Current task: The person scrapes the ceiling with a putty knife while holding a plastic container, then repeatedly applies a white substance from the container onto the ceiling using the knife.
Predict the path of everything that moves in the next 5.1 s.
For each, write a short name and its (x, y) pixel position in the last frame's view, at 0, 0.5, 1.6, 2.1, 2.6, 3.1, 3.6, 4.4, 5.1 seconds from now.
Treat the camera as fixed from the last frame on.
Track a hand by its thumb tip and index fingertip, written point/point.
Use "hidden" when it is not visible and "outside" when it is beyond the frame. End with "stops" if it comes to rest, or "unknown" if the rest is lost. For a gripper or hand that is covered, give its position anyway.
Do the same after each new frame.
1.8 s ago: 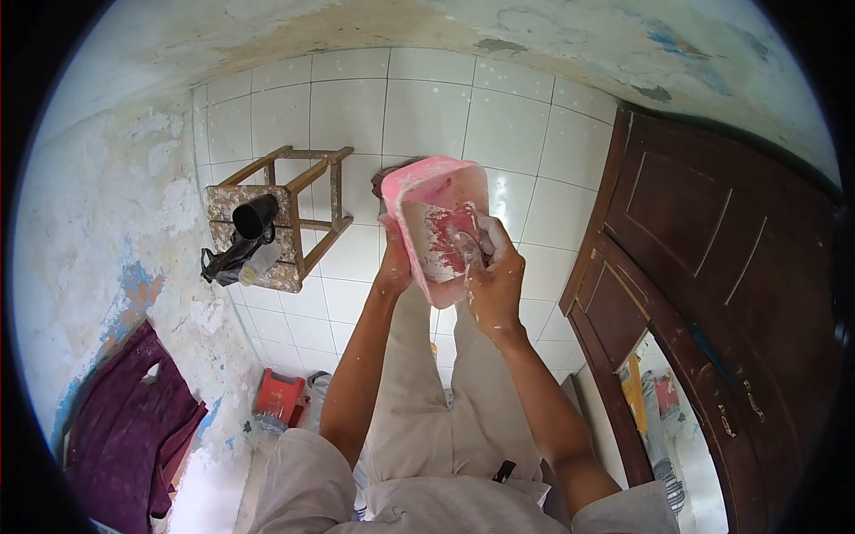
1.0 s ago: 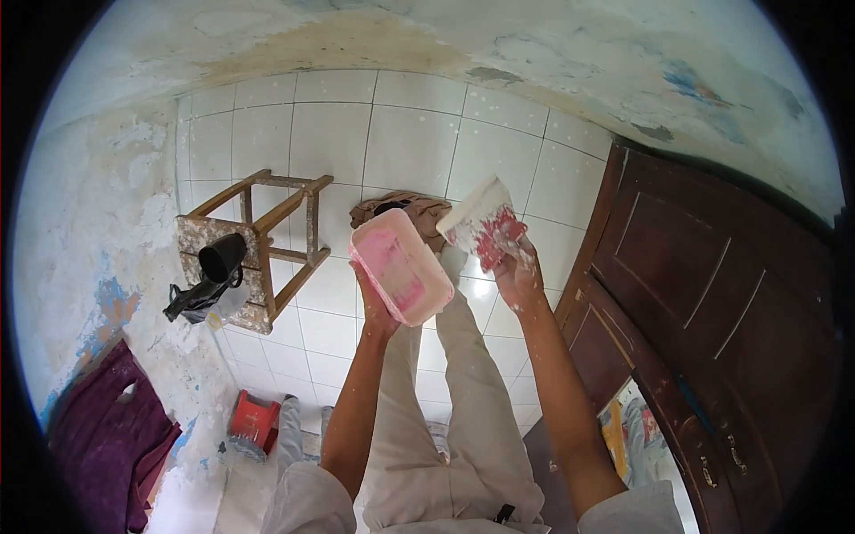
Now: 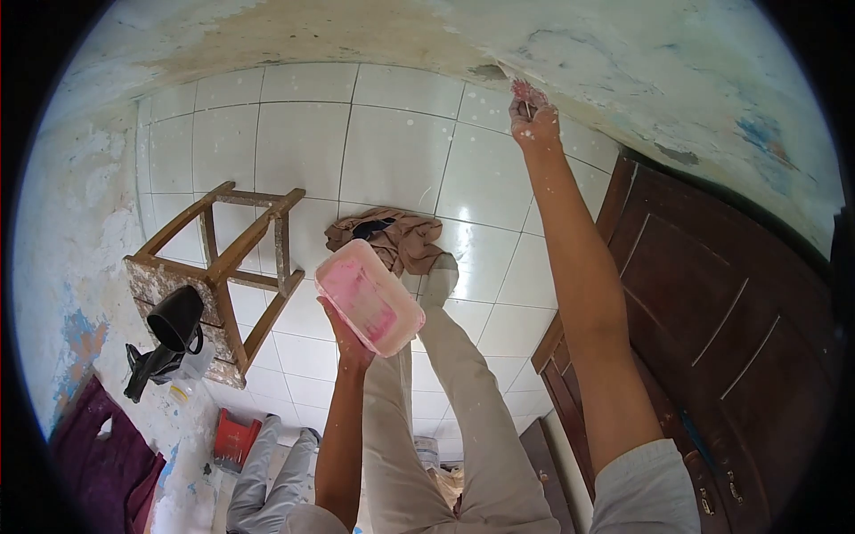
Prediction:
pink plastic container: (370, 298) (379, 296) hidden (393, 298) (390, 303) (386, 307) (371, 318) (367, 325) (361, 322)
red putty knife with white residue: (524, 89) (562, 94) (598, 104) (603, 79) (550, 127) (683, 104) (575, 88) (557, 94) (548, 116)
right hand: (532, 90)/(534, 87) (564, 109)/(566, 106) (607, 124)/(604, 119) (613, 86)/(604, 81) (567, 129)/(559, 125) (698, 137)/(689, 122) (566, 97)/(570, 94) (554, 96)/(551, 91) (549, 108)/(530, 103)

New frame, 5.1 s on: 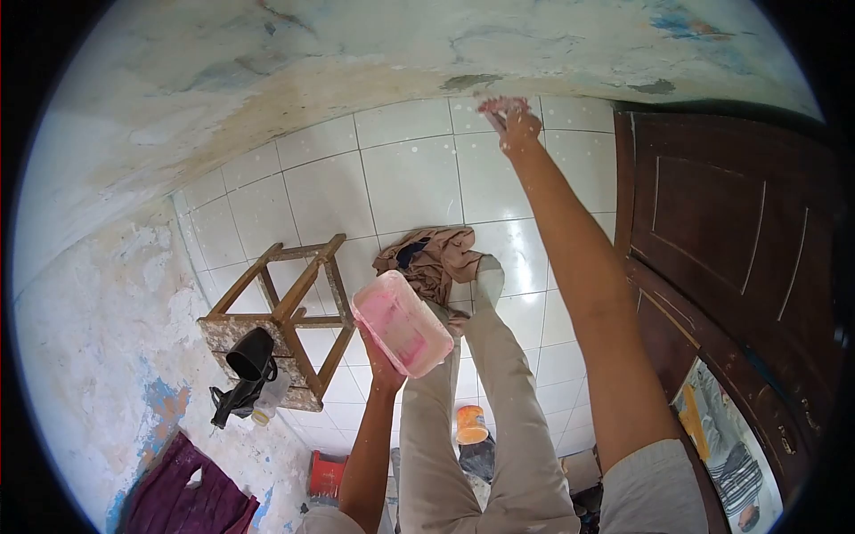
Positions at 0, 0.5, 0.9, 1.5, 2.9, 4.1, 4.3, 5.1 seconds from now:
pink plastic container: (402, 324) (397, 322) (396, 330) (396, 328) (396, 331) outside outside hidden
red putty knife with white residue: (502, 104) (583, 47) (511, 83) (543, 122) (582, 16) outside hidden hidden
left hand: (355, 327)/(387, 304) (348, 324)/(385, 301) (353, 335)/(385, 314) (349, 335)/(377, 311) (350, 338)/(383, 311) outside/(328, 485) unknown
right hand: (500, 97)/(482, 100) (607, 72)/(592, 61) (527, 79)/(513, 74) (555, 112)/(544, 110) (629, 42)/(610, 37) outside unknown

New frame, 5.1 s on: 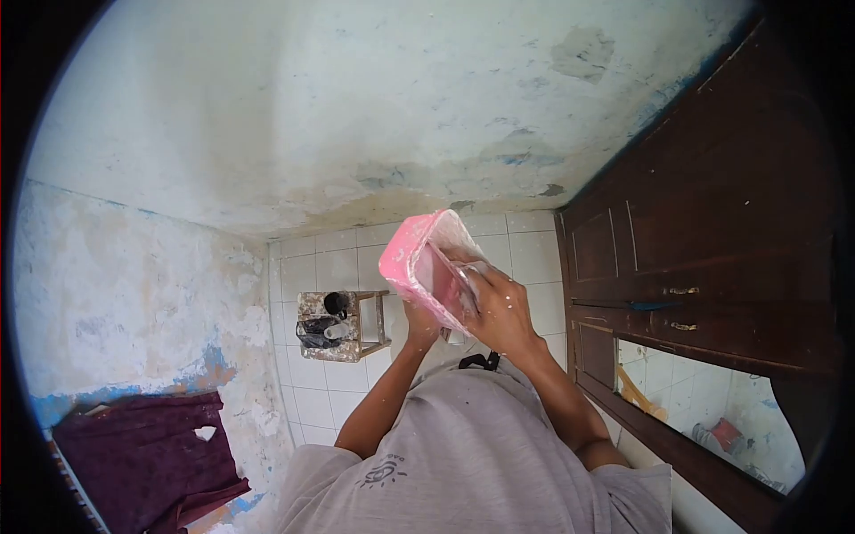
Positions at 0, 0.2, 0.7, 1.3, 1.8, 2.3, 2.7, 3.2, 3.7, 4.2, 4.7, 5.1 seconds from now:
pink plastic container: (430, 267) (422, 275) (404, 312) (399, 322) (409, 312) (404, 315) (412, 313) (410, 313) (422, 306) (422, 306) (423, 302) (428, 300)
red putty knife with white residue: (456, 272) (466, 275) (427, 322) (434, 335) (434, 316) (413, 331) (424, 311) (422, 309) (433, 303) (425, 307) (429, 308) (436, 293)
left hand: (391, 291)/(408, 255) (377, 289)/(402, 255) (405, 289)/(424, 261) (397, 315)/(419, 299) (384, 312)/(405, 297) (379, 314)/(404, 300) (368, 302)/(395, 285) (366, 302)/(401, 284) (375, 290)/(413, 278) (379, 286)/(413, 278) (385, 286)/(420, 279) (389, 288)/(424, 275)
right hand: (473, 300)/(466, 270) (487, 303)/(481, 272) (466, 340)/(447, 306) (459, 350)/(449, 331) (455, 338)/(453, 314) (448, 349)/(431, 319) (446, 329)/(439, 304) (445, 322)/(440, 302) (445, 303)/(447, 292) (438, 307)/(437, 297) (442, 306)/(444, 296) (440, 308)/(444, 296)

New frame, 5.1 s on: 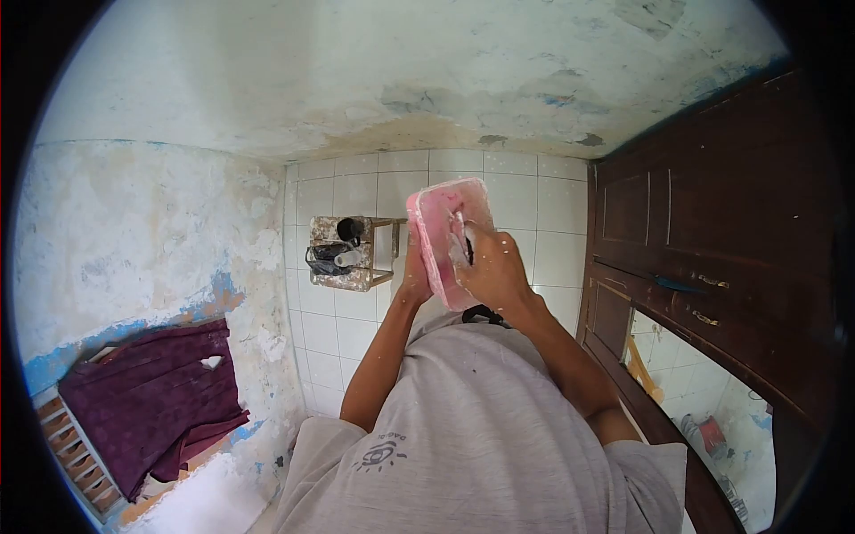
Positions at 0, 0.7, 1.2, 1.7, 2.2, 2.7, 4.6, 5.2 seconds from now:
pink plastic container: (448, 239) (440, 247) (438, 250) (416, 243) (415, 241) (439, 256) hidden (446, 240)
red putty knife with white residue: (458, 234) (455, 246) (440, 261) (477, 242) (488, 215) (484, 156) (496, 121) (485, 140)
left hand: (406, 222)/(446, 211) (393, 232)/(436, 215) (389, 236)/(433, 221) (378, 233)/(418, 216) (382, 233)/(412, 225) (415, 253)/(430, 249) unknown
right hand: (460, 252)/(467, 239) (475, 269)/(471, 234) (456, 269)/(452, 243) (496, 234)/(483, 234) (499, 221)/(498, 213) (488, 155)/(488, 154) (504, 122)/(501, 123) (492, 135)/(488, 137)

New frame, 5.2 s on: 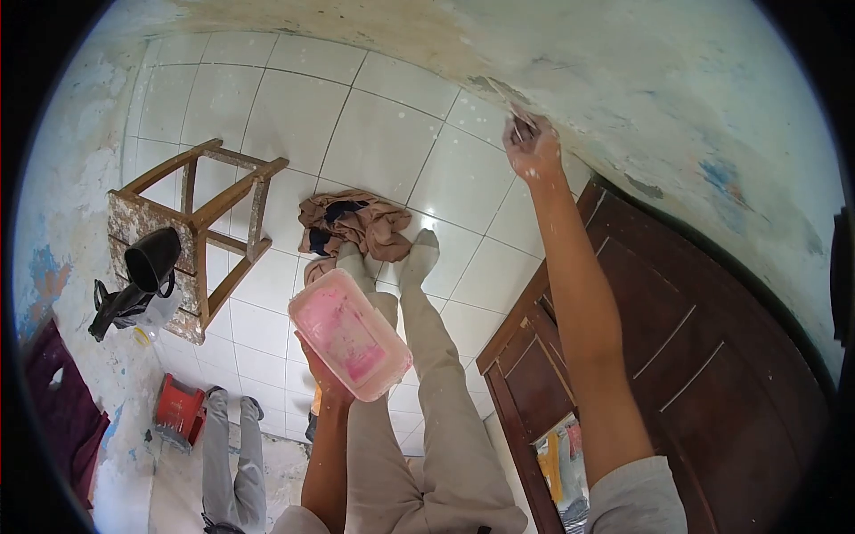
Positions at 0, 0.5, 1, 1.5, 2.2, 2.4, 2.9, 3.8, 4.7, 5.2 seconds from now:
pink plastic container: (350, 335) (354, 334) (343, 339) (364, 339) (374, 321) (380, 302) (408, 300) (418, 288) (376, 285) (370, 280)
red putty knife with white residue: (518, 109) (675, 122) (532, 92) (603, 146) (526, 184) (514, 233) (485, 344) (455, 340) (519, 158) (536, 101)
left hand: (299, 331)/(332, 304) (295, 335)/(332, 304) (293, 343)/(322, 315) (308, 337)/(345, 307) (315, 321)/(347, 290) (315, 306)/(353, 270) (315, 306)/(390, 243) (354, 284)/(396, 250) (308, 277)/(350, 241) (315, 271)/(349, 247)
right hand: (539, 111)/(527, 108) (686, 152)/(669, 135) (552, 101)/(543, 97) (626, 162)/(616, 148) (538, 210)/(535, 196) (529, 260)/(526, 248) (477, 388)/(482, 372) (466, 364)/(463, 333) (534, 166)/(527, 160) (544, 100)/(540, 99)

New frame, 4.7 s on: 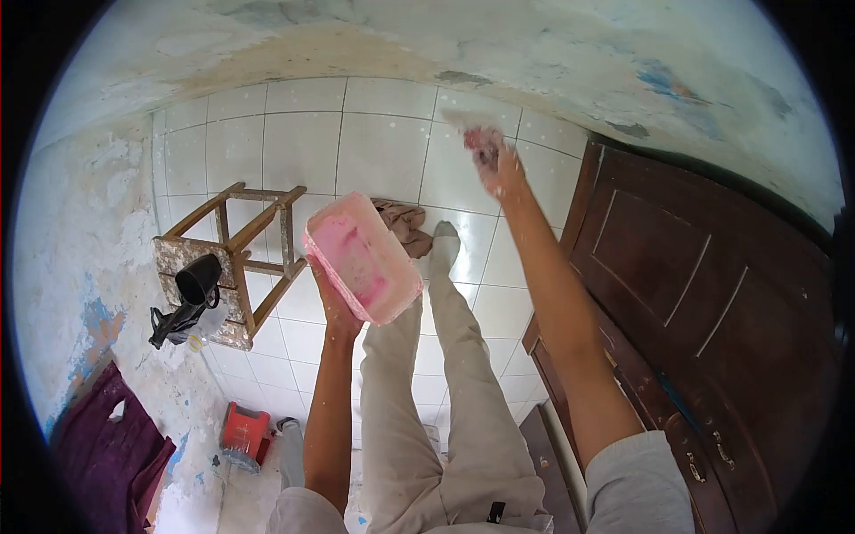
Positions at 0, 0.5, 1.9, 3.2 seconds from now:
pink plastic container: (363, 259) (368, 261) hidden (373, 242)
red putty knife with white residue: (477, 132) (479, 79) (480, 110) (398, 267)
right hand: (492, 135)/(485, 132) (486, 76)/(482, 75) (492, 105)/(487, 101) (433, 272)/(429, 245)

